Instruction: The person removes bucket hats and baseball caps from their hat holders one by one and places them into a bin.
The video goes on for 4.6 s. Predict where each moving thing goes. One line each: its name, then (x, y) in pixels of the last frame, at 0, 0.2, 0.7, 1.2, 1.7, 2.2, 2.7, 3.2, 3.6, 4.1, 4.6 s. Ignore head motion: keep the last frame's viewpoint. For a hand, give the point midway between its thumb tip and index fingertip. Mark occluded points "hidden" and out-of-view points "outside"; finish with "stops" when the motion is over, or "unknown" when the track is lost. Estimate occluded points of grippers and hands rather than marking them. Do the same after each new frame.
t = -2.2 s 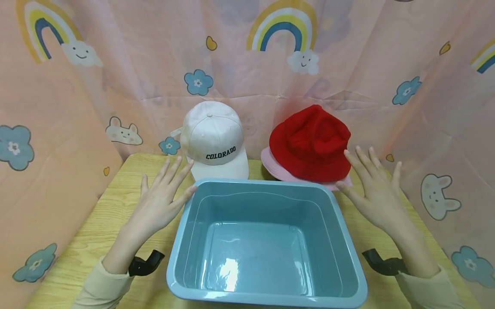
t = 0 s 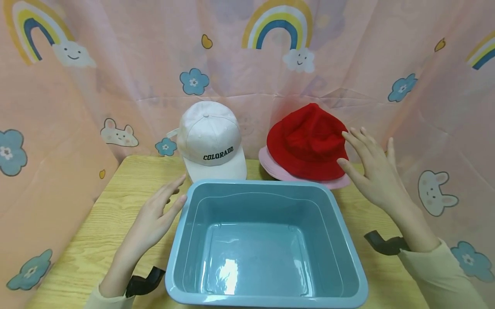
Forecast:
left hand: (194, 185) (193, 186) (194, 190) (196, 192) (195, 194) (197, 198) (197, 198) (197, 200) stops

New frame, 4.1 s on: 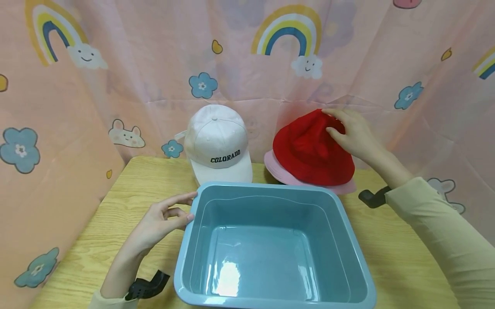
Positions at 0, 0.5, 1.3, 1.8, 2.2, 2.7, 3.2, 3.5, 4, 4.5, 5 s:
red bucket hat: (314, 149) (314, 149) (314, 149) (315, 149) (315, 149) (318, 145) (320, 144) (322, 143) (324, 144) (327, 147) (328, 151)
right hand: (331, 120) (332, 121) (333, 121) (335, 119) (337, 117) (341, 108) (345, 105) (346, 104) (347, 104) (347, 108) (349, 110)

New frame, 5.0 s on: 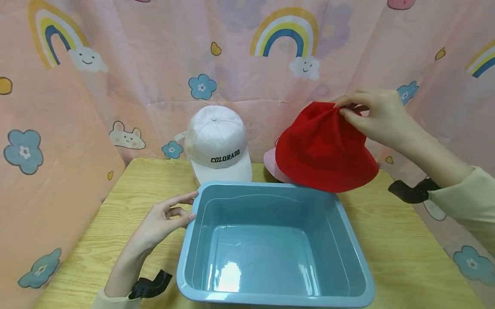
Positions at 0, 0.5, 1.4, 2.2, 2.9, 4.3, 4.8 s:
red bucket hat: (326, 149) (330, 154) (324, 176) (306, 195) (291, 214) (270, 236) (269, 240)
right hand: (345, 109) (348, 111) (340, 129) (318, 148) (300, 172) (287, 235) (287, 249)

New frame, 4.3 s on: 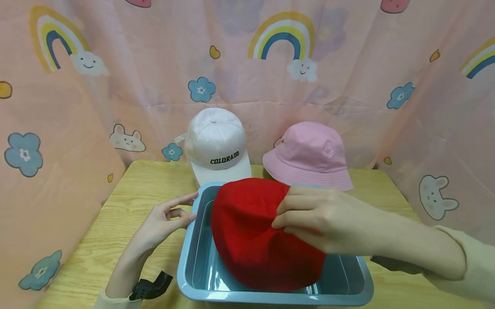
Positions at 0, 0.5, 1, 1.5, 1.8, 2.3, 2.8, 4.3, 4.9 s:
red bucket hat: (268, 234) (267, 238) (265, 243) (273, 250) (274, 253) (268, 257) stops
right hand: (285, 233) (285, 246) (287, 256) (283, 237) (278, 232) (273, 237) (266, 245) (270, 246) (276, 229)

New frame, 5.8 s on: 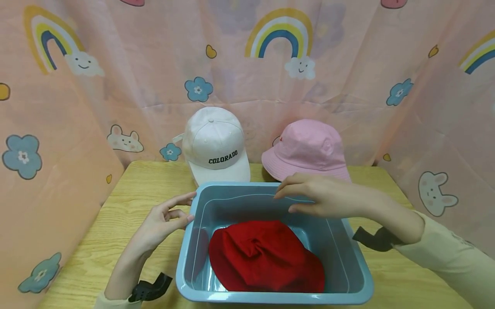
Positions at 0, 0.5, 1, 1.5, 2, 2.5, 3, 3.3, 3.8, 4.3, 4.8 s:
right hand: (289, 206) (296, 196) (304, 181) (307, 169) (311, 158) (311, 143) (313, 134) (315, 131) (315, 129) stops

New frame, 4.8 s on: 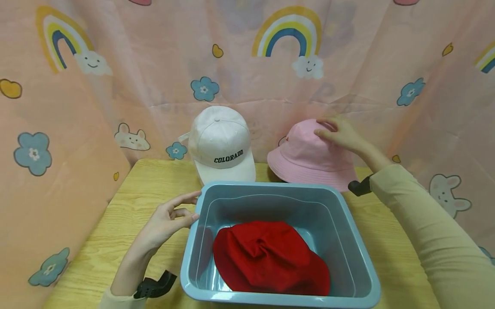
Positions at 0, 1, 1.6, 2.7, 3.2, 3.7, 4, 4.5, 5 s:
pink bucket hat: (313, 156) (318, 156) (320, 155) (319, 154) (321, 150) (324, 146) (325, 146) (326, 144) (327, 140)
right hand: (322, 127) (324, 129) (329, 129) (334, 120) (338, 115) (342, 110) (343, 109) (338, 105) (340, 99)

